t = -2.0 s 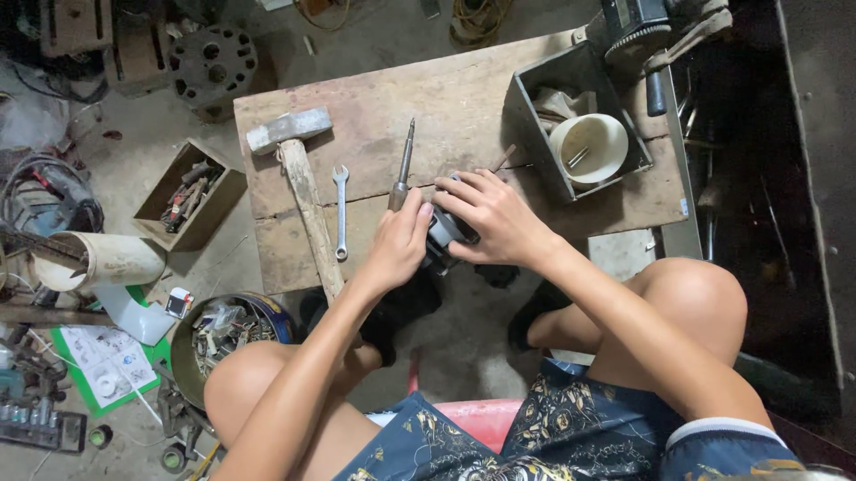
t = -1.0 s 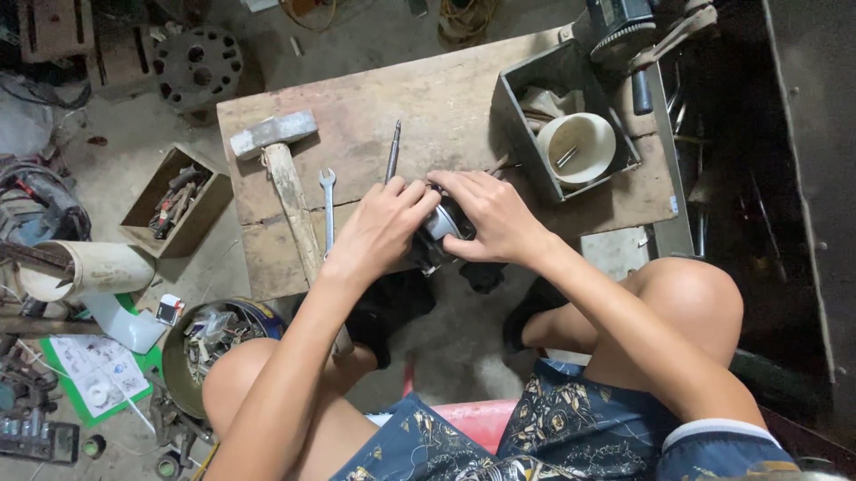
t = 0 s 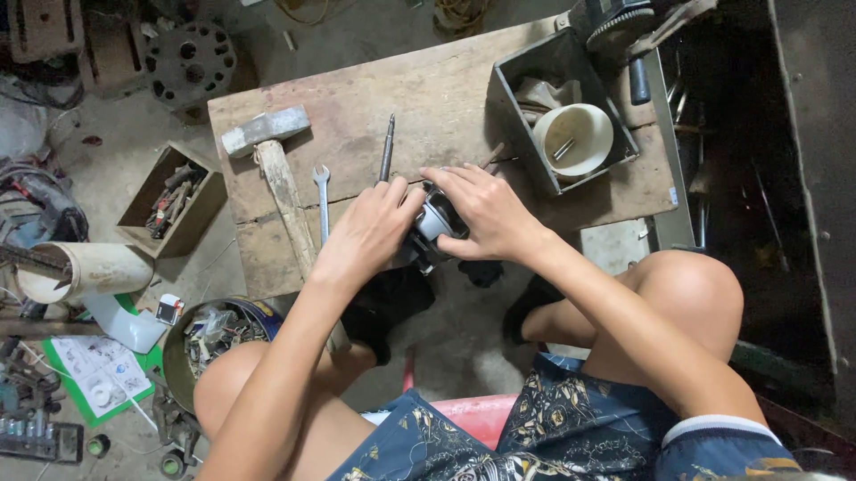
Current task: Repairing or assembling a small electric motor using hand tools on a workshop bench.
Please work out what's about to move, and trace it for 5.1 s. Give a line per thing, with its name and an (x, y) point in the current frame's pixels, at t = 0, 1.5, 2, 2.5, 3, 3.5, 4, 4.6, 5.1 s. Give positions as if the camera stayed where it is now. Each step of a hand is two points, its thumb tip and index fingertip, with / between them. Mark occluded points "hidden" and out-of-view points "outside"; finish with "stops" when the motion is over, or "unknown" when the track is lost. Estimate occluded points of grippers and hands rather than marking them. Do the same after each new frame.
left hand: (403, 216)/(412, 200) (408, 217)/(416, 198) (423, 207)/(410, 195) (415, 204)/(404, 198) (412, 221)/(418, 205) (404, 223)/(409, 207) (418, 216)/(409, 198) (421, 211)/(415, 197) (424, 207)/(415, 195)

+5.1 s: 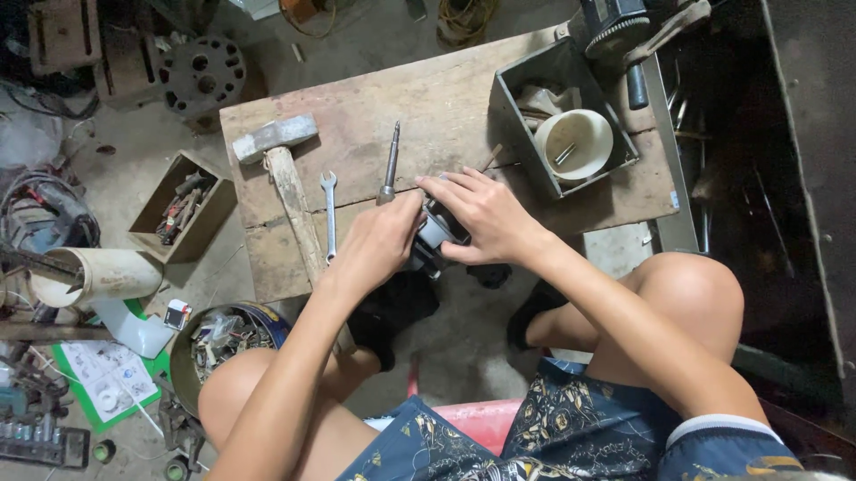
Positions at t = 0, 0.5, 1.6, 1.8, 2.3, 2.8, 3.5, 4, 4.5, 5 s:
long thin silver screw: hidden hidden hidden hidden hidden hidden hidden hidden (459, 239) (438, 252)
left hand: (424, 216)/(415, 204) (423, 222)/(421, 204) (411, 231)/(417, 218) (409, 231)/(409, 220) (421, 218)/(418, 205) (416, 218)/(406, 210) (376, 207)/(367, 202) (455, 256)/(448, 247) (444, 258)/(439, 256) (422, 272)/(415, 261)

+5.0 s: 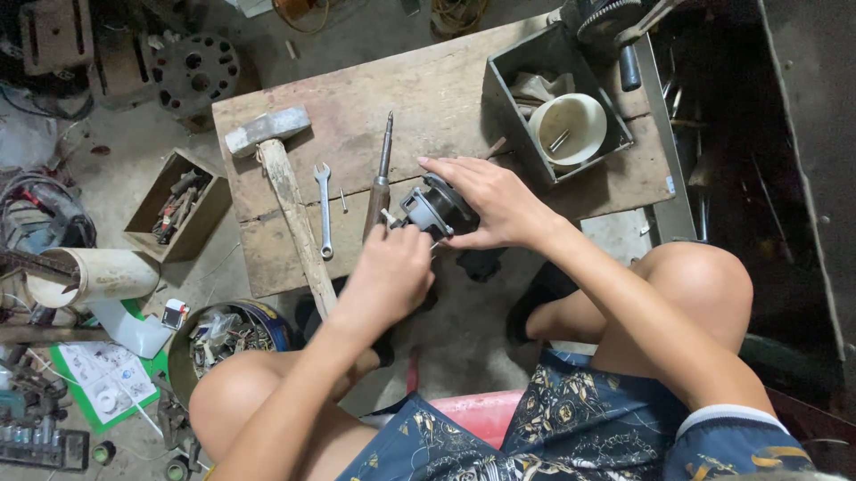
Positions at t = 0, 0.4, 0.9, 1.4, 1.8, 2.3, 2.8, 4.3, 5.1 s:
small grey electric motor: (435, 211) (431, 214) (444, 205) (444, 201) (441, 197) (444, 195) (446, 200) stops
long thin silver screw: (436, 244) (359, 199) (343, 203) (343, 203) hidden hidden hidden hidden hidden
left hand: (421, 265)/(414, 254) (359, 208)/(346, 208) (432, 252)/(411, 178) (444, 248)/(409, 175) (447, 242)/(404, 177) (447, 239)/(403, 173) (449, 242)/(406, 177) stops
right hand: (447, 244)/(422, 159) (441, 240)/(420, 159) (456, 241)/(478, 196) (455, 236)/(474, 185) (454, 233)/(481, 175) (453, 230)/(479, 176) (478, 171)/(480, 164) (447, 158)/(460, 169) (442, 162)/(459, 168)

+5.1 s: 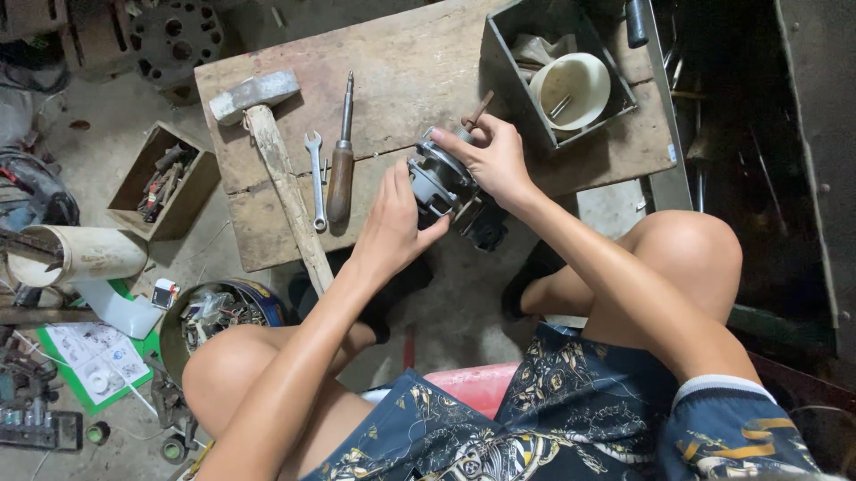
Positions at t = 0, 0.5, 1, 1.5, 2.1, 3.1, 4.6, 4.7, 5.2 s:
left hand: (447, 218)/(404, 154) (446, 218)/(400, 153) (444, 218)/(397, 148) (447, 215)/(391, 143) (446, 211)/(397, 151) (443, 204)/(454, 181) (418, 181)/(427, 151) (419, 182)/(429, 153) (430, 202)/(452, 169)

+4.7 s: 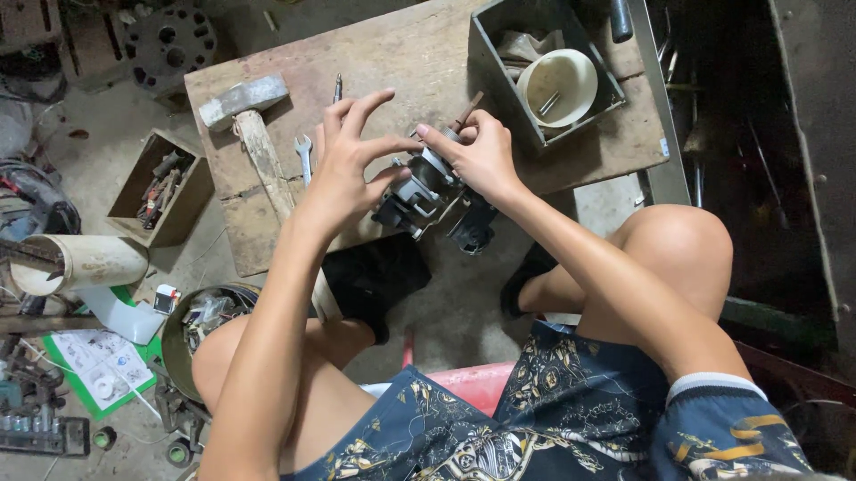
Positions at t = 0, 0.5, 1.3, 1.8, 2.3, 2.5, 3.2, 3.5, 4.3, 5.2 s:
left hand: (410, 180)/(418, 150) (421, 200)/(442, 166) (406, 185)/(378, 163) (438, 215)/(389, 156) (439, 213)/(390, 160) (439, 211)/(388, 158) (436, 213)/(389, 158) (432, 216)/(389, 156) (433, 218)/(393, 162) (433, 218)/(397, 161)

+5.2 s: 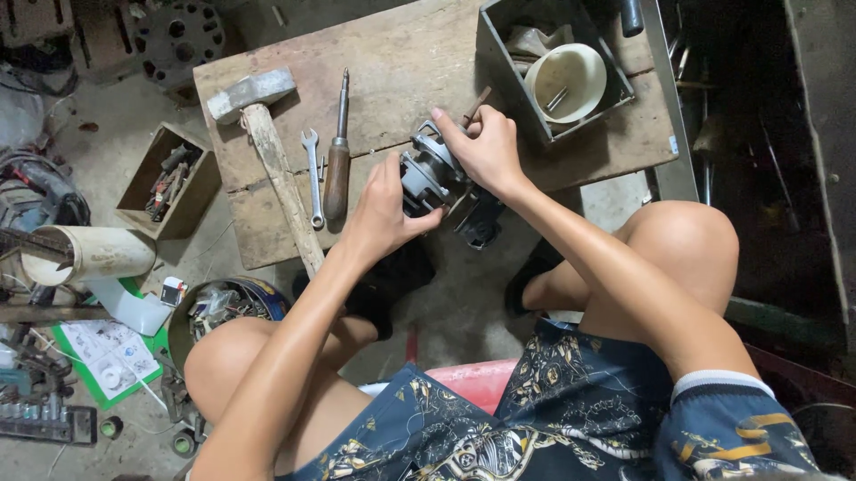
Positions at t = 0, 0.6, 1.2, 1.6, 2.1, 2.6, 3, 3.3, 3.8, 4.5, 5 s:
left hand: (441, 213)/(406, 154) (442, 212)/(402, 143) (439, 196)/(402, 153) (449, 207)/(397, 149) (450, 203)/(402, 162) (450, 202)/(400, 158) (445, 210)/(398, 150) (444, 210)/(398, 152) (444, 210)/(399, 152) (362, 151)/(356, 146) (351, 145)/(348, 133)

